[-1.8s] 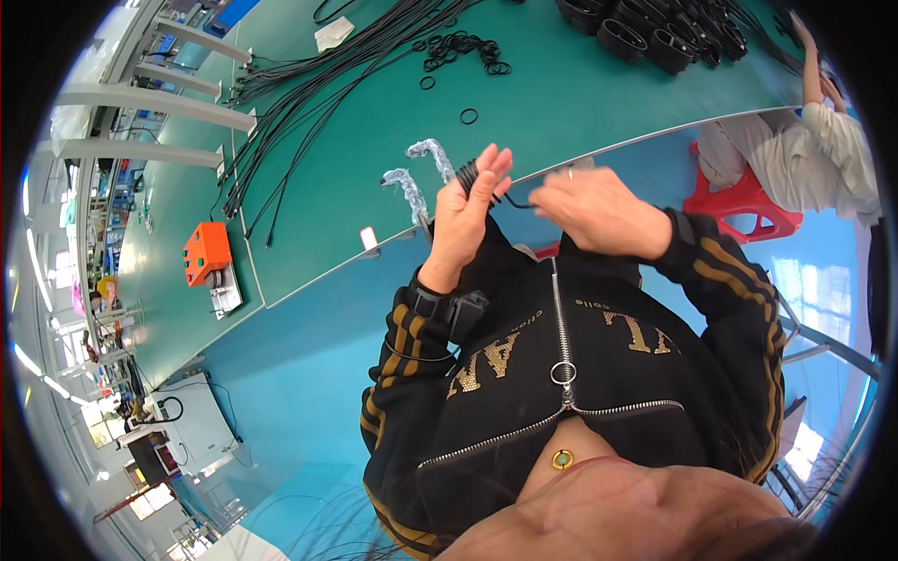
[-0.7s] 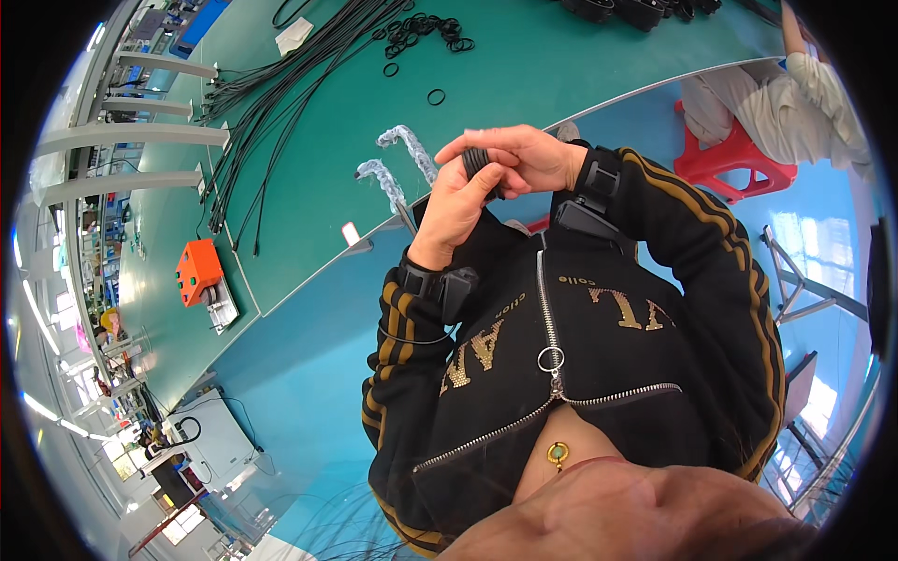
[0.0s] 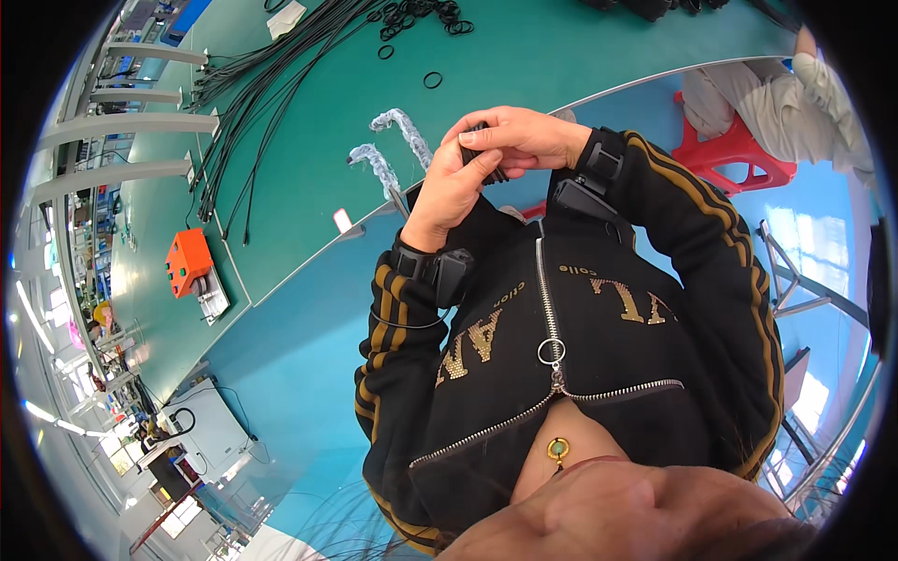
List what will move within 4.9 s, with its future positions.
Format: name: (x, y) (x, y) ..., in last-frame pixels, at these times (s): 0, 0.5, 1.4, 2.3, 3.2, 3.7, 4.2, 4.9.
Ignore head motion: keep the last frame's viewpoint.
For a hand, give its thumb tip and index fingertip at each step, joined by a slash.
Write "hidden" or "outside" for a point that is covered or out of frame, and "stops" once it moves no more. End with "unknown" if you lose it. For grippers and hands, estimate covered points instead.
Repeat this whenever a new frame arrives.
black cable: (477, 151) (479, 146) (478, 126) (477, 128) (473, 140) (475, 140) (477, 145) (482, 149)
left hand: (501, 150)/(503, 124) (504, 149)/(519, 125) (494, 134)/(501, 127) (500, 151)/(512, 152) (493, 155)/(506, 159) (495, 156)/(505, 155) (499, 159)/(510, 165) (504, 170)/(511, 177)
right hand: (462, 135)/(453, 148) (486, 67)/(444, 123) (461, 131)/(458, 135) (460, 142)/(452, 140) (492, 127)/(473, 120) (491, 132)/(468, 122) (485, 134)/(449, 136) (468, 152)/(447, 149)

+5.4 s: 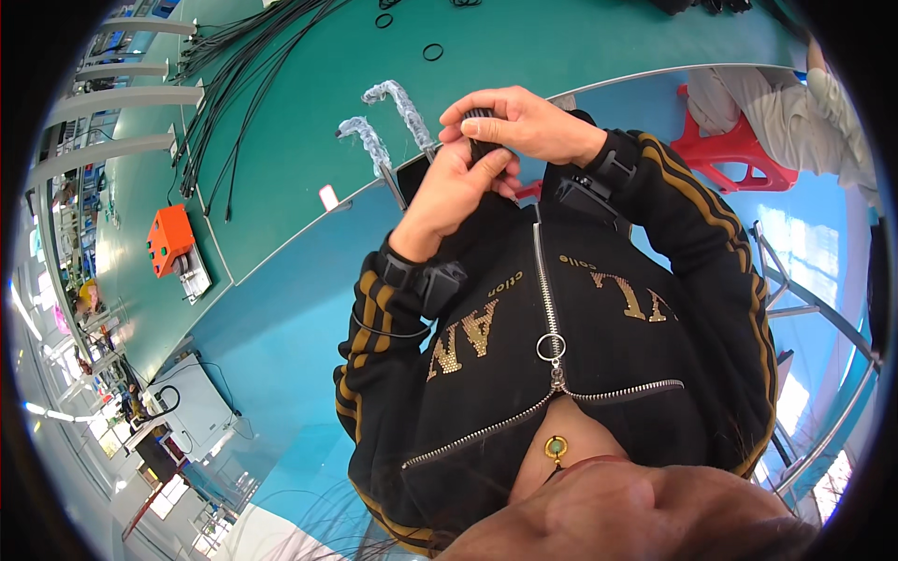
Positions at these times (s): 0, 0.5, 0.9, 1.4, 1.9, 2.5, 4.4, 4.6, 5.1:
black cable: (480, 129) (481, 129) (465, 119) (467, 124) (470, 128) (448, 118) (460, 126) stops
left hand: (505, 151)/(515, 158) (501, 140)/(514, 140) (483, 126)/(499, 128) (482, 132)/(499, 140) (484, 136)/(505, 146) (455, 121)/(480, 124) (482, 135)/(499, 137) (486, 137)/(503, 141) (490, 133)/(504, 137)
right hand: (465, 126)/(447, 126) (464, 118)/(452, 122) (488, 113)/(472, 85) (482, 110)/(461, 102) (481, 110)/(474, 106) (487, 146)/(482, 134) (474, 104)/(478, 104) (472, 112)/(475, 113) (453, 129)/(440, 116)

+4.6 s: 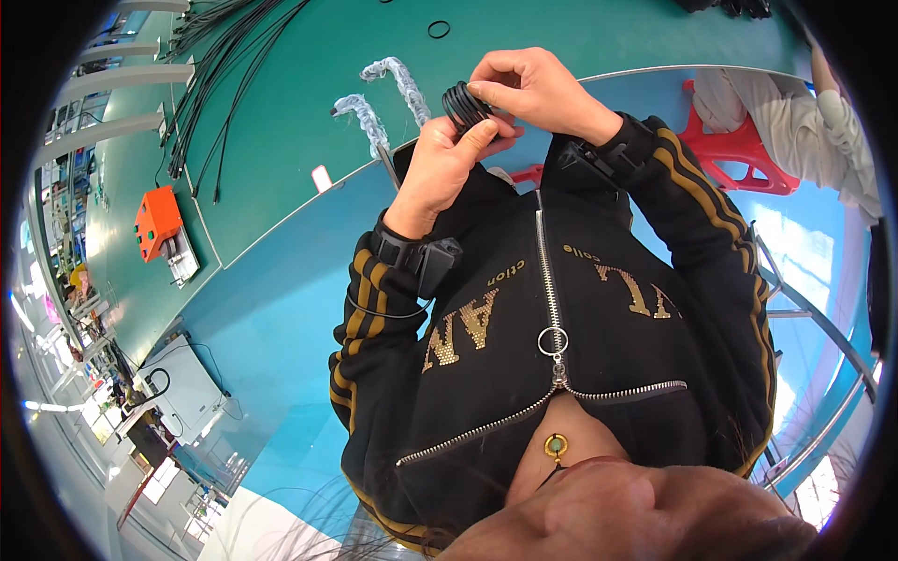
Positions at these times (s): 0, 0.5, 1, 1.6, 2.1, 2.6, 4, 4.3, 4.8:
black cable: (467, 108) (470, 105) (465, 108) (462, 111) (461, 105) (446, 106) (433, 112) (429, 109) (426, 109)
left hand: (491, 121)/(509, 126) (495, 117)/(510, 121) (485, 125)/(500, 140) (486, 122)/(502, 132) (486, 118)/(498, 126) (477, 119)/(488, 127) (457, 122)/(468, 125) (455, 119)/(465, 122) (445, 117)/(458, 124)
right hand: (477, 93)/(480, 95) (457, 111)/(443, 96) (481, 95)/(443, 68) (480, 103)/(448, 93) (435, 112)/(414, 98) (417, 115)/(415, 115) (436, 95)/(409, 89) (430, 97)/(405, 91) (432, 79)/(404, 72)

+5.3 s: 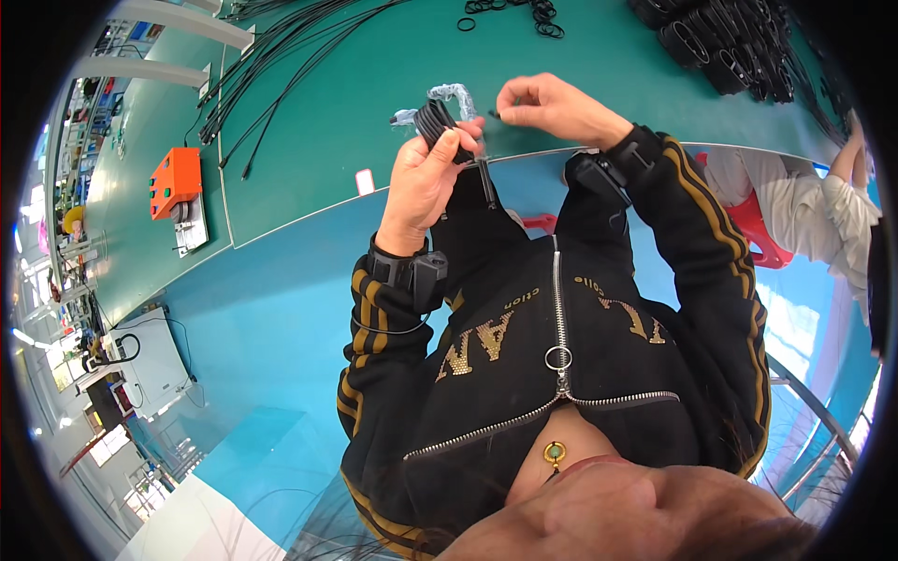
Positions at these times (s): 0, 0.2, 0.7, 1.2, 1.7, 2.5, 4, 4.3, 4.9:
black cable: (441, 130) (452, 126) (466, 131) (503, 153) (480, 128) (501, 136) (516, 129) (512, 134) (519, 119)
small black rubber band: (494, 114) (497, 135) (504, 183) (531, 158) (497, 145) hidden hidden hidden hidden
left hand: (454, 134)/(473, 146) (460, 131)/(481, 144) (467, 145)/(485, 163) (511, 168)/(515, 183) (483, 150)/(498, 161) (516, 159)/(520, 170) (517, 156)/(522, 150) (522, 161)/(533, 156) (528, 153)/(536, 143)
right hand: (505, 117)/(503, 112) (505, 133)/(507, 136) (519, 185)/(505, 191) (550, 151)/(507, 112) (523, 157)/(508, 125) (522, 117)/(508, 105) (527, 109)/(508, 104) (521, 118)/(506, 112) (514, 141)/(506, 106)

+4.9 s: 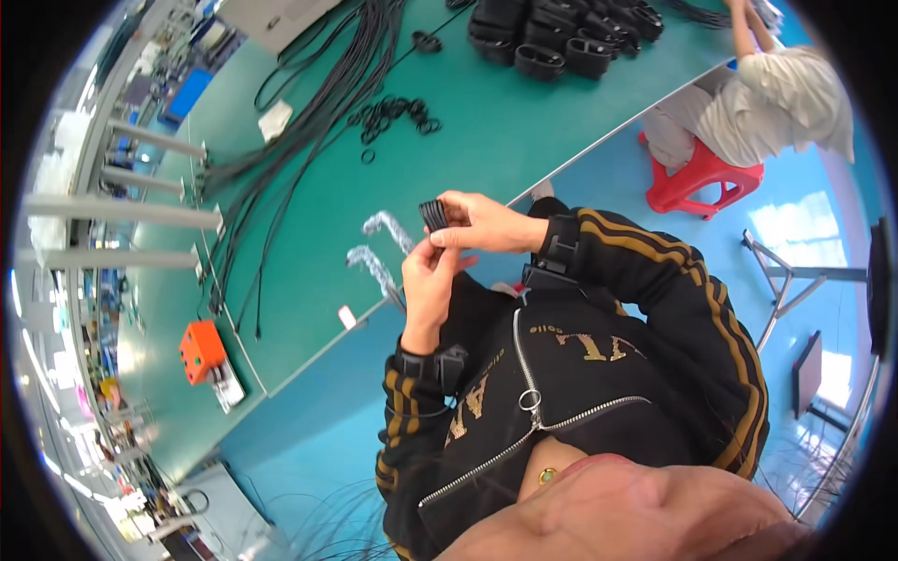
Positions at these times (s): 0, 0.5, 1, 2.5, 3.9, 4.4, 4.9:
black cable: (435, 219) (453, 193) (461, 167) hidden hidden hidden hidden
left hand: (454, 242)/(460, 229) (447, 218)/(467, 211) (449, 192)/(461, 187) (436, 235)/(447, 229) (274, 230)/(250, 228) (196, 162)/(206, 173) (292, 210)/(295, 215)
right hand: (436, 240)/(422, 213) (459, 217)/(441, 189) (469, 191)/(466, 158) outside (256, 65)/(258, 56) unknown

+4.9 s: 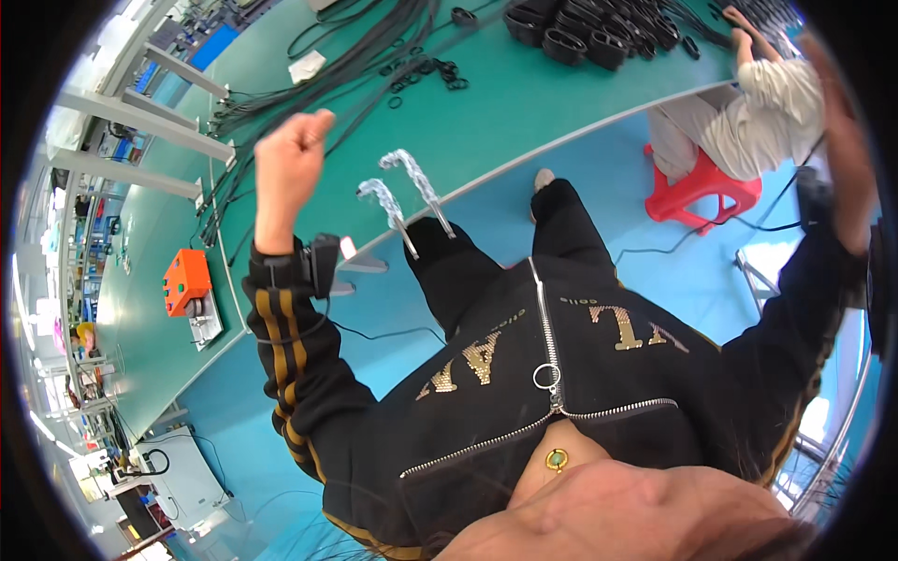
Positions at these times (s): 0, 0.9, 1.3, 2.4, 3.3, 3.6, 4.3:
black cable: hidden hidden (466, 199) (442, 188) (440, 179) (479, 202) (463, 187)
left hand: (329, 114)/(327, 126) (481, 186)/(514, 208) (475, 182)/(488, 166) (446, 164)/(461, 147) (457, 172)/(458, 149) (491, 197)/(508, 182) (477, 182)/(485, 163)
right hand: (774, 73)/(771, 56) (497, 187)/(490, 184) (516, 198)/(511, 192) (519, 229)/(516, 220) (523, 198)/(518, 186) (493, 163)/(486, 158) (508, 167)/(491, 159)

